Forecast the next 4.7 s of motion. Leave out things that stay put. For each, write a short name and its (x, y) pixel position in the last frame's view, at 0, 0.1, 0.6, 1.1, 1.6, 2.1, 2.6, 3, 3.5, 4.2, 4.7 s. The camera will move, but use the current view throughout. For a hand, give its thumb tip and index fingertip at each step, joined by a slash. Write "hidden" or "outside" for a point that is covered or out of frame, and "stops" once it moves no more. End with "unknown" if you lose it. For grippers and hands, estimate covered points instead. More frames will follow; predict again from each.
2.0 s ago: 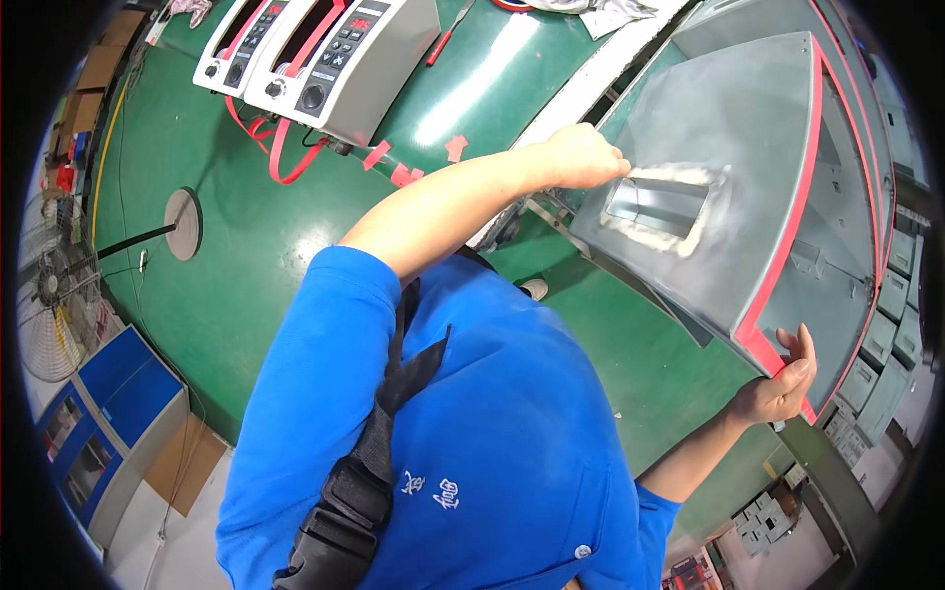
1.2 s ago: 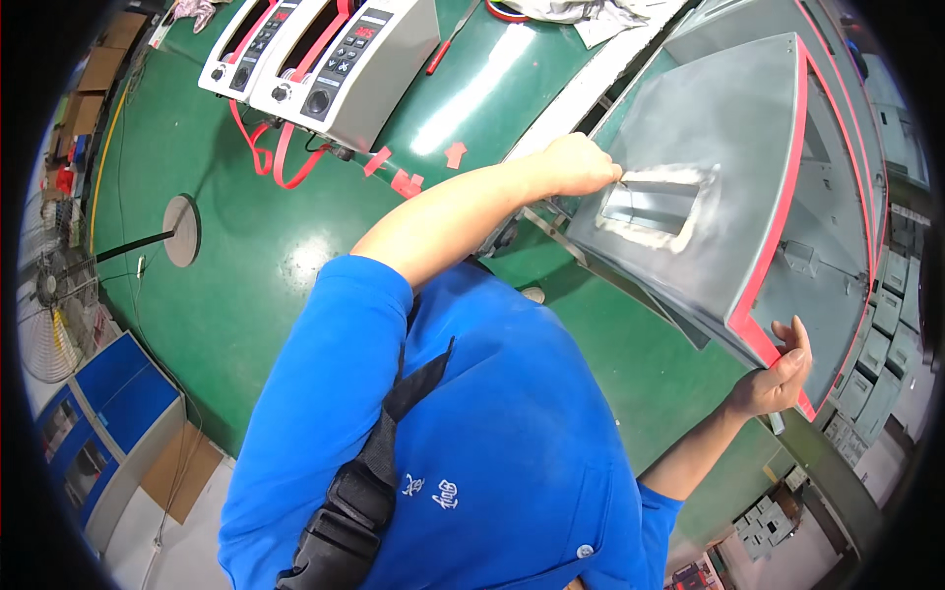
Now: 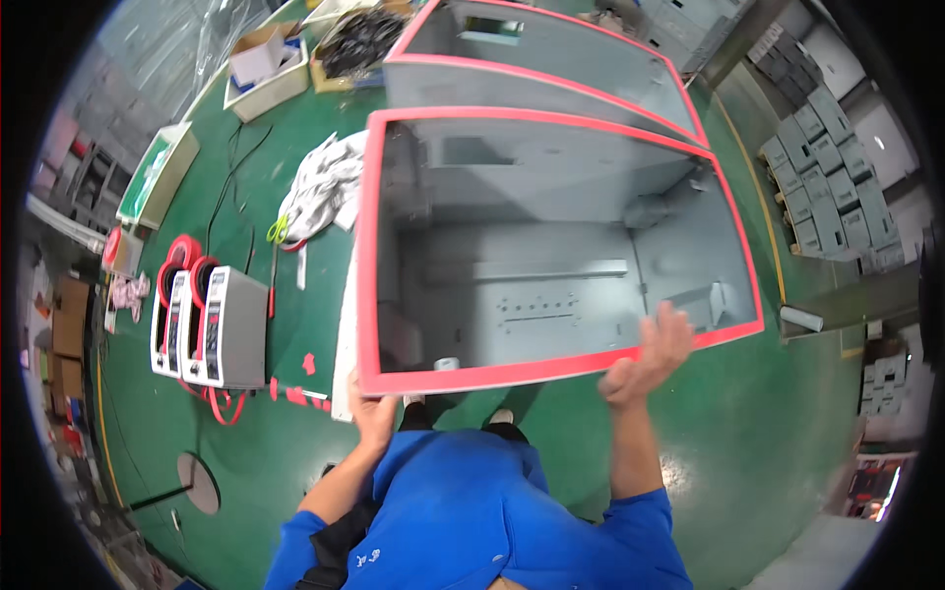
red utility knife: hidden hidden hidden hidden (699, 279) (636, 324) (641, 326) (638, 325) (637, 323) (637, 337) (641, 337)
left hand: (400, 388)/(375, 370) (381, 371)/(360, 363) (271, 332)/(273, 327) (740, 258)/(733, 232) (738, 298)/(734, 255) (715, 299)/(705, 270) (710, 309)/(715, 274) (708, 311)/(715, 275) (714, 311)/(714, 276) (730, 312)/(704, 277) (731, 318)/(702, 285)
right hand: (626, 357)/(645, 319) (603, 349)/(621, 307) (704, 353)/(723, 334) (721, 286)/(749, 247) (696, 285)/(691, 274) (639, 328)/(630, 328) (642, 332)/(642, 318) (638, 331)/(639, 313) (637, 327)/(638, 309) (643, 338)/(635, 342) (646, 341)/(641, 340)

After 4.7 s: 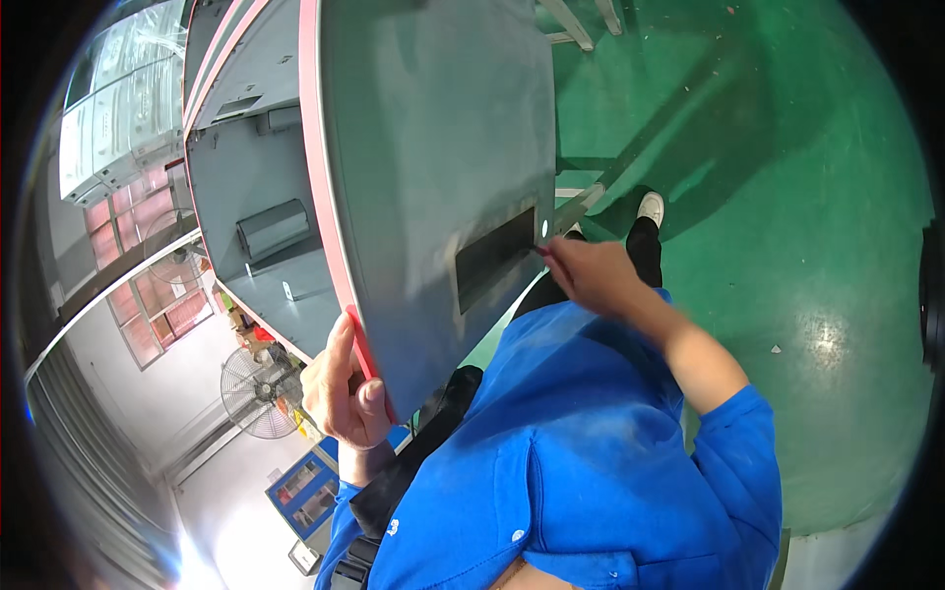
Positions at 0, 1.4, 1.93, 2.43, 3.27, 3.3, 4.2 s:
red utility knife: (545, 251) (551, 264) (554, 264) (553, 271) (567, 234) (567, 232) (551, 245)
left hand: (368, 382)/(325, 306) (386, 418)/(334, 361) (397, 422)/(341, 367) (394, 431)/(341, 383) (381, 413)/(331, 364) (380, 411)/(330, 360) (357, 386)/(326, 325)
right hand: (548, 260)/(554, 252) (571, 278)/(568, 266) (575, 281)/(573, 272) (571, 284)/(572, 277) (568, 251)/(575, 245) (569, 251)/(576, 245) (553, 256)/(566, 252)

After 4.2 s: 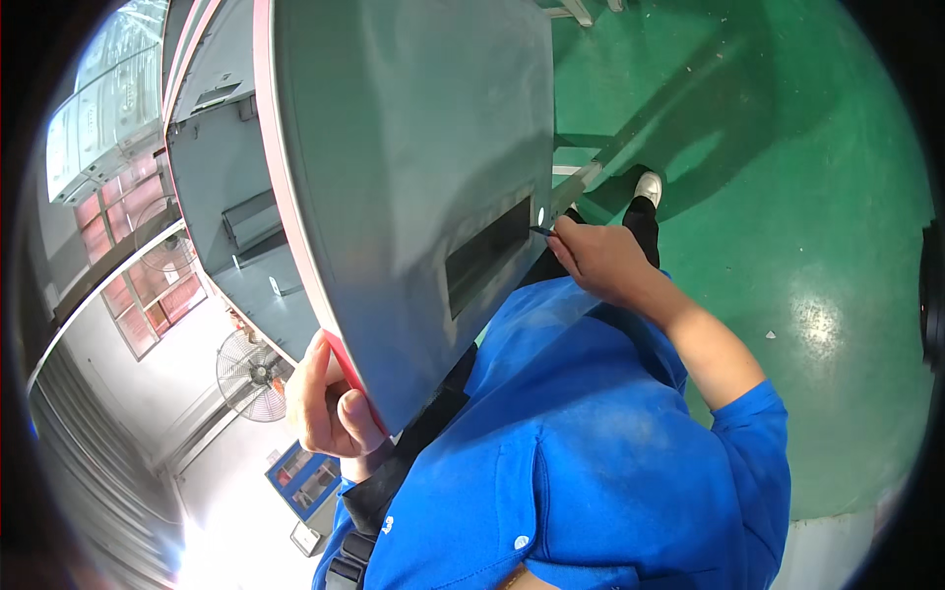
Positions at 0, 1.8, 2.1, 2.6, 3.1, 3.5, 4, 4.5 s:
red utility knife: (548, 233) (515, 268) (520, 319) (540, 252) (539, 235) (542, 247) (554, 200) (548, 215)
left hand: (348, 399)/(313, 333) (342, 386)/(313, 327) (338, 381)/(309, 321) (336, 382)/(306, 322) (333, 383)/(306, 323) (330, 374)/(308, 318) (325, 354)/(307, 304) (327, 341)/(311, 298)
right hand: (549, 246)/(563, 241) (518, 251)/(553, 280) (499, 282)/(544, 313) (538, 261)/(549, 252) (546, 249)/(552, 238) (548, 240)/(553, 231) (520, 211)/(547, 200) (543, 220)/(555, 207)

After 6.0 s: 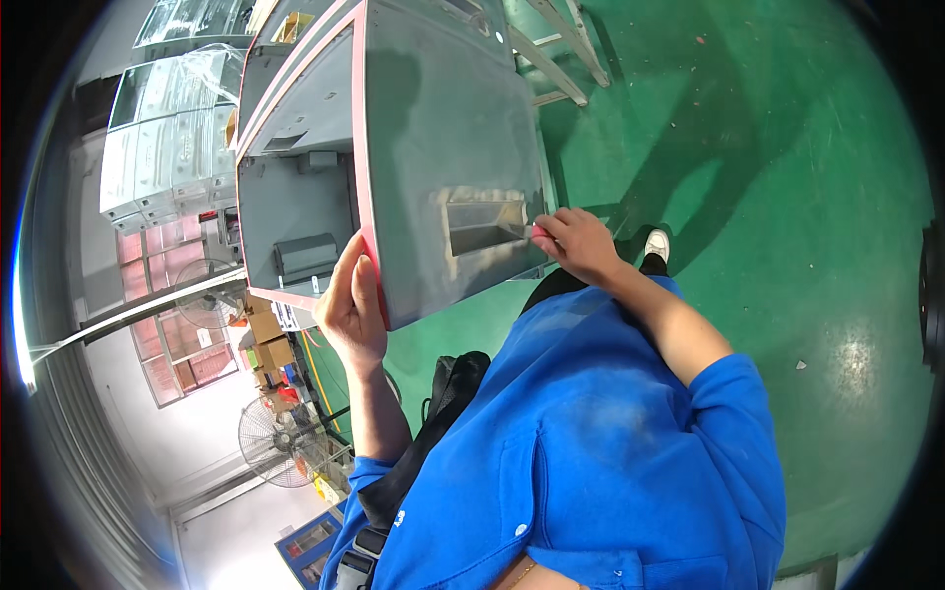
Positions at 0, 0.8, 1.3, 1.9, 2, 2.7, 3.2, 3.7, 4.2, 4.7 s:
red utility knife: (539, 232) (533, 218) (534, 222) (462, 196) (463, 195) (469, 194) (469, 197) (489, 201) (493, 207) (502, 243)
left hand: (359, 260)/(356, 236) (359, 260)/(357, 236) (358, 259)/(356, 233) (357, 254)/(356, 228) (359, 253)/(358, 227) (371, 251)/(365, 228) (373, 251)/(368, 226) (377, 254)/(372, 232) stops
right hand: (538, 239)/(541, 224) (532, 231)/(534, 211) (531, 231)/(534, 216) (474, 206)/(479, 191) (473, 205)/(479, 192) (478, 202)/(482, 190) (476, 196)/(479, 186) (475, 183)/(468, 195) (480, 184)/(464, 197) (496, 247)/(500, 245)

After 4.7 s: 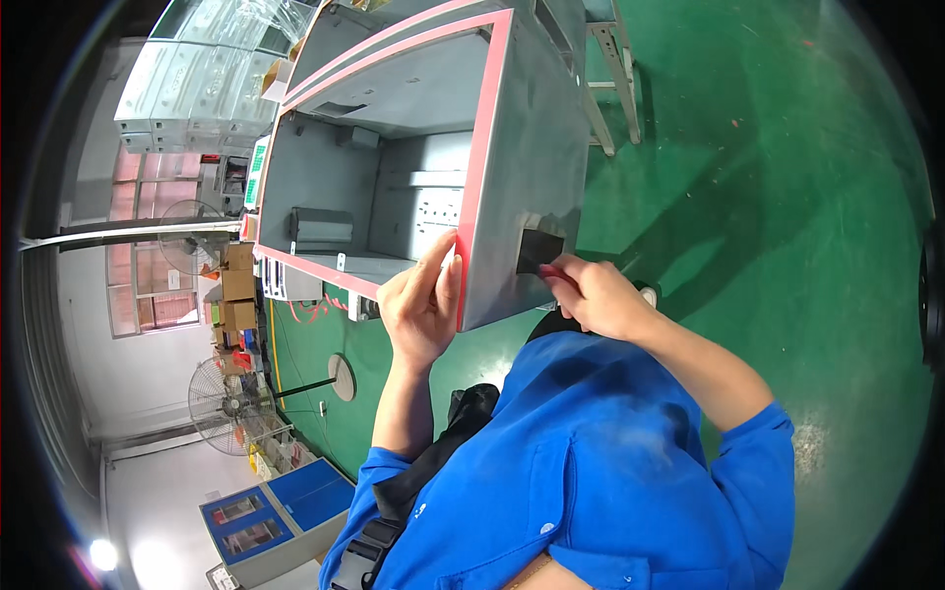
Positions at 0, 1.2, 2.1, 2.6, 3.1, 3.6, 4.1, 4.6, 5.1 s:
red utility knife: (552, 273) (544, 243) (542, 241) (541, 242) (544, 242) (546, 241) (546, 240) (580, 257) (572, 251)
right hand: (548, 275)/(547, 274) (548, 241)/(549, 249) (547, 238)/(547, 249) (550, 236)/(550, 251) (548, 242)/(547, 247) (551, 238)/(549, 243) (550, 242)/(552, 243) (578, 244)/(578, 262) (577, 218)/(551, 224)

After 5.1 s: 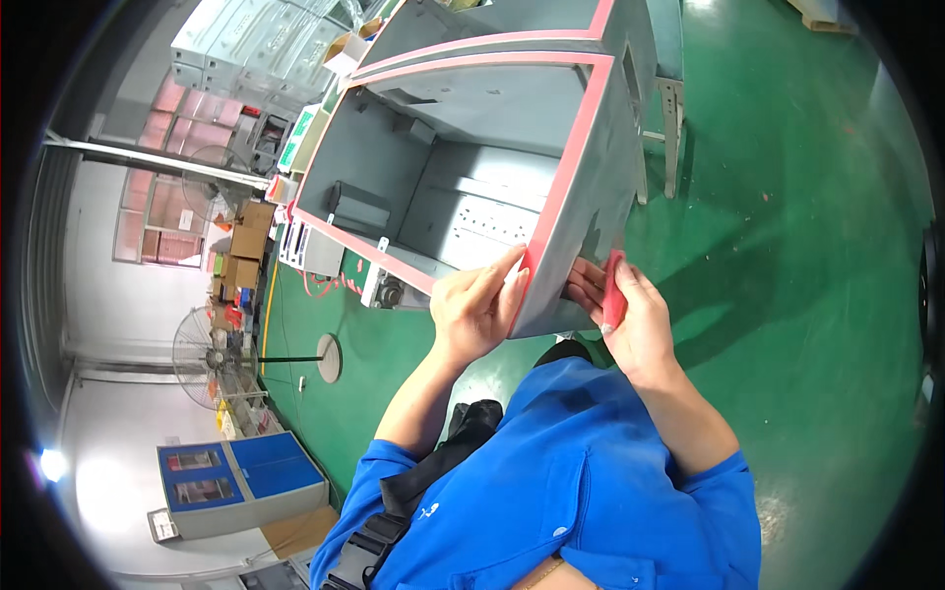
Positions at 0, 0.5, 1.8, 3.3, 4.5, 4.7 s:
red utility knife: (613, 288) (600, 293) (584, 296) (633, 261) (602, 297) (583, 293)
right hand: (624, 259)/(600, 259) (604, 291)/(593, 292) (596, 285)/(593, 283) (636, 263)/(620, 274) (602, 302)/(597, 296) (585, 297)/(582, 290)

